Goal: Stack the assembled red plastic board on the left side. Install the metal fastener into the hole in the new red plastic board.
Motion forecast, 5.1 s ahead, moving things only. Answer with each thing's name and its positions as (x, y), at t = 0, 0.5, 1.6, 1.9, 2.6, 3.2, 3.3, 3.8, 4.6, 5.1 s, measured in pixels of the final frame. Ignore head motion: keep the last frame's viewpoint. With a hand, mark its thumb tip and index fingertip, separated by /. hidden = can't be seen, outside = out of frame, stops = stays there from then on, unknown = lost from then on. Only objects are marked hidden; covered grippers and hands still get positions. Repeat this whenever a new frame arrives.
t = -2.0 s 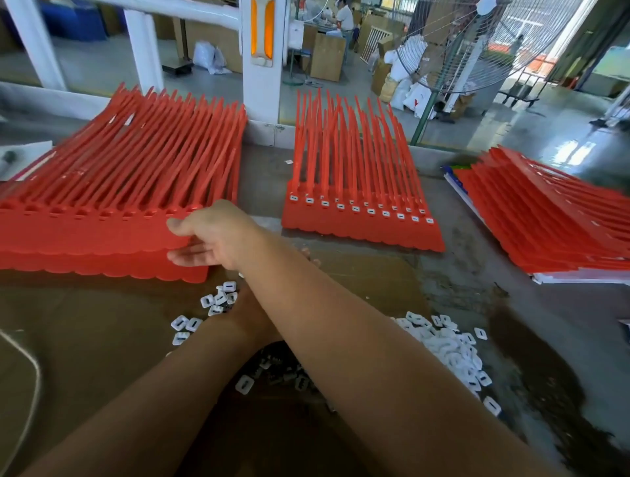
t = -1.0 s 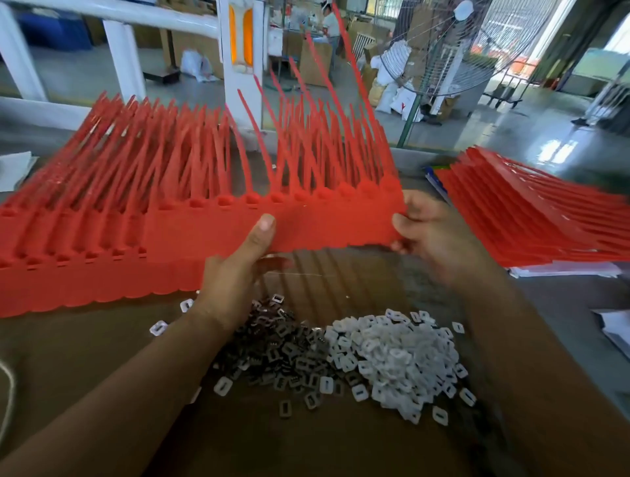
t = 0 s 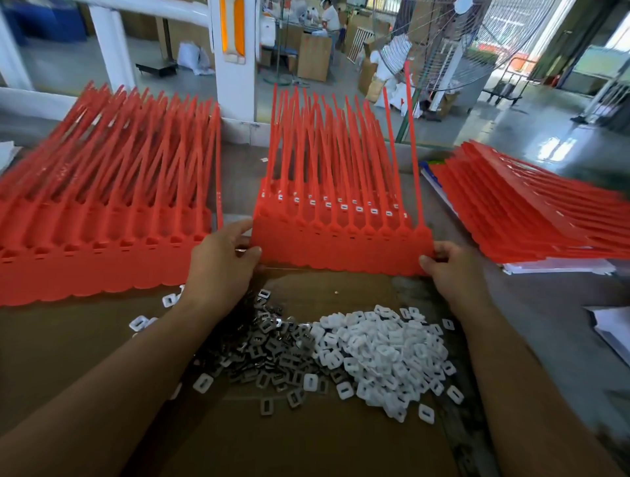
red plastic seal board: (340, 218) (336, 219) (330, 211) (330, 211) (330, 211) (315, 204) (317, 212) (322, 227) (315, 221) (316, 223)
metal fastener: hidden hidden hidden hidden (283, 238) (283, 242) (288, 260) (278, 252) (266, 242) (266, 242)
left hand: (256, 246)/(268, 216) (256, 256)/(269, 233) (243, 270)/(273, 250) (246, 273)/(274, 257) (259, 272)/(286, 257) (264, 272)/(291, 254) (265, 271)/(292, 255) (263, 270)/(291, 253) (264, 276)/(293, 265) (262, 278)/(289, 268)
right hand: (416, 257)/(416, 245) (415, 259)/(419, 244) (280, 282)/(260, 278) (266, 288)/(255, 281) (293, 235)/(280, 239) (287, 246)/(285, 242) (293, 266)/(292, 260) (301, 293)/(295, 285) (271, 241)/(265, 240) (266, 244)/(270, 235)

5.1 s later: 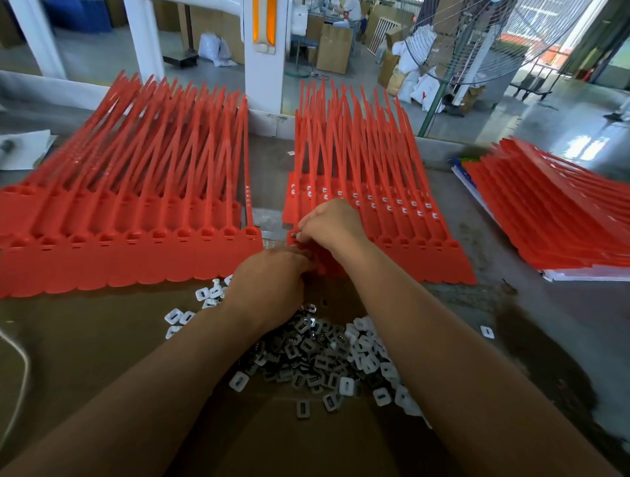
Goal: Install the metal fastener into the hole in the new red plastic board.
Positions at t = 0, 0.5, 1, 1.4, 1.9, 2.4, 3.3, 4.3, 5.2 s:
red plastic seal board: (369, 218) (367, 212) (372, 216) (370, 215) (364, 204) (358, 205) (365, 202) (368, 216) (367, 212)
metal fastener: hidden hidden hidden (322, 303) (325, 244) (314, 235) stops
left hand: (293, 272)/(319, 263) (295, 271)/(323, 262) (296, 267)/(319, 250) (298, 266)/(322, 252) (295, 267)/(318, 254) (295, 271)/(315, 264) (296, 269)/(319, 262) (316, 270)/(323, 262) (295, 264)/(320, 250)
right hand: (294, 237)/(298, 229) (298, 232)/(295, 229) (320, 303)/(314, 293) (320, 301)/(316, 295) (326, 242)/(322, 245) (318, 231)/(309, 233) (318, 232)/(313, 231) (317, 289)/(311, 286) (334, 250)/(330, 250)

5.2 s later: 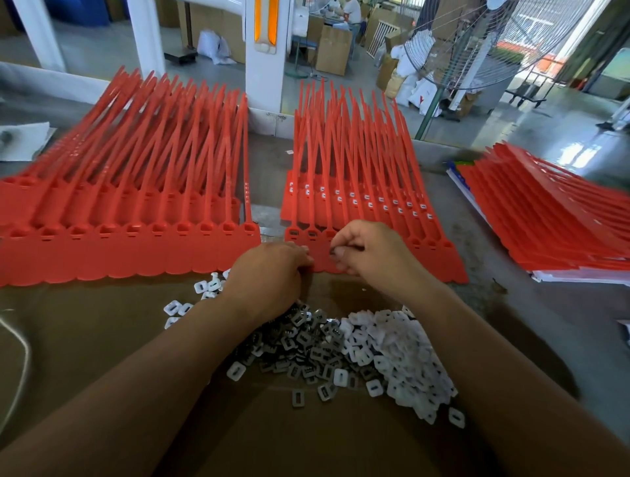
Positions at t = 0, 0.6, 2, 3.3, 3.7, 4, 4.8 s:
metal fastener: (333, 251) (331, 237) stops
metal fastener: hidden hidden hidden (348, 257) (346, 235) stops
right hand: (331, 249)/(327, 249) (333, 231)/(324, 234) (318, 324)/(302, 312) (345, 252)/(335, 253) (349, 231)/(341, 229) (346, 235)/(338, 233) (356, 229)/(346, 226)

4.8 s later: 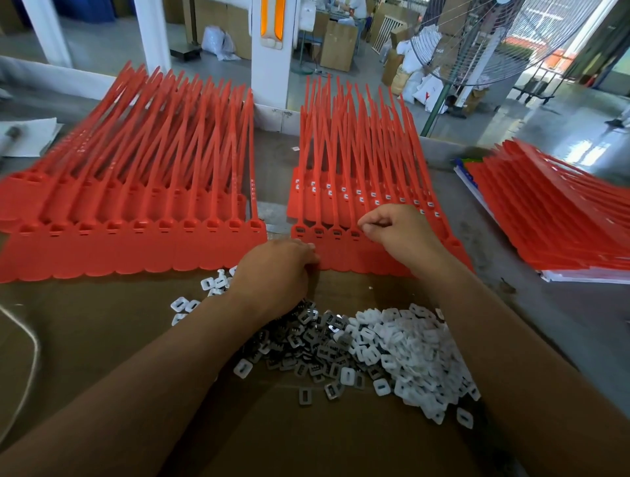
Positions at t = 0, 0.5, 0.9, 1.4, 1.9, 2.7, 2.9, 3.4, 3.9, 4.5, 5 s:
red plastic seal board: (370, 206) (371, 213) (369, 213) (367, 212) (365, 212) (367, 217) stops
metal fastener: hidden hidden hidden (357, 263) (365, 232) (367, 239) stops
metal fastener: hidden hidden hidden hidden hidden hidden hidden hidden hidden (344, 293) (354, 281)
right hand: (362, 224)/(352, 221) (315, 317)/(302, 302) (298, 318)/(290, 312) (352, 260)/(347, 261) (367, 229)/(358, 228) (366, 235)/(359, 233) (367, 233)/(361, 230) (364, 235)/(360, 231) (330, 329)/(318, 316) (340, 292)/(337, 296) (347, 280)/(351, 284)

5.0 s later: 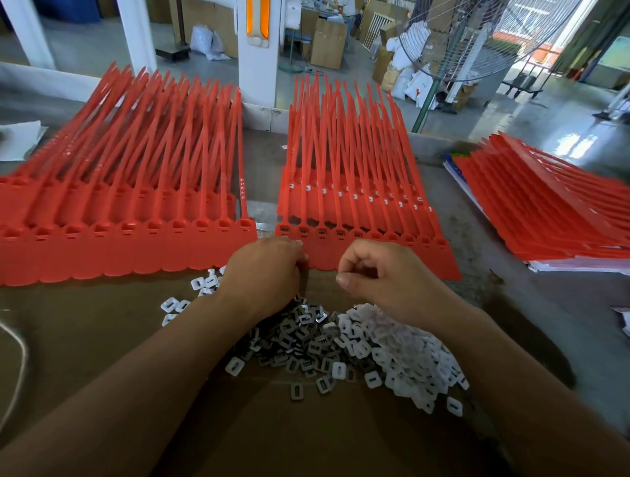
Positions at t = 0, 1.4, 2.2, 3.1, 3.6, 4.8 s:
metal fastener: (339, 276) (373, 236) stops
right hand: (333, 277)/(337, 280) (372, 235)/(369, 230) (375, 231)/(366, 224) (306, 310)/(295, 297) (319, 288)/(307, 291) (379, 242)/(376, 243)

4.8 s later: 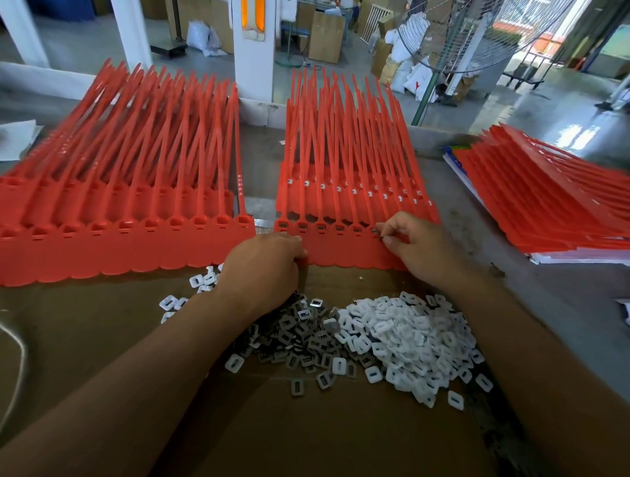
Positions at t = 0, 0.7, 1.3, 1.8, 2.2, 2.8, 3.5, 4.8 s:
metal fastener: hidden hidden hidden hidden hidden (319, 303) (324, 292) (409, 234)
right hand: (382, 236)/(379, 238) (388, 233)/(384, 234) (395, 227)/(385, 232) (391, 230)/(393, 223) (393, 227)/(391, 224) (317, 296)/(310, 289) (323, 291)/(323, 291) (409, 231)/(400, 229)

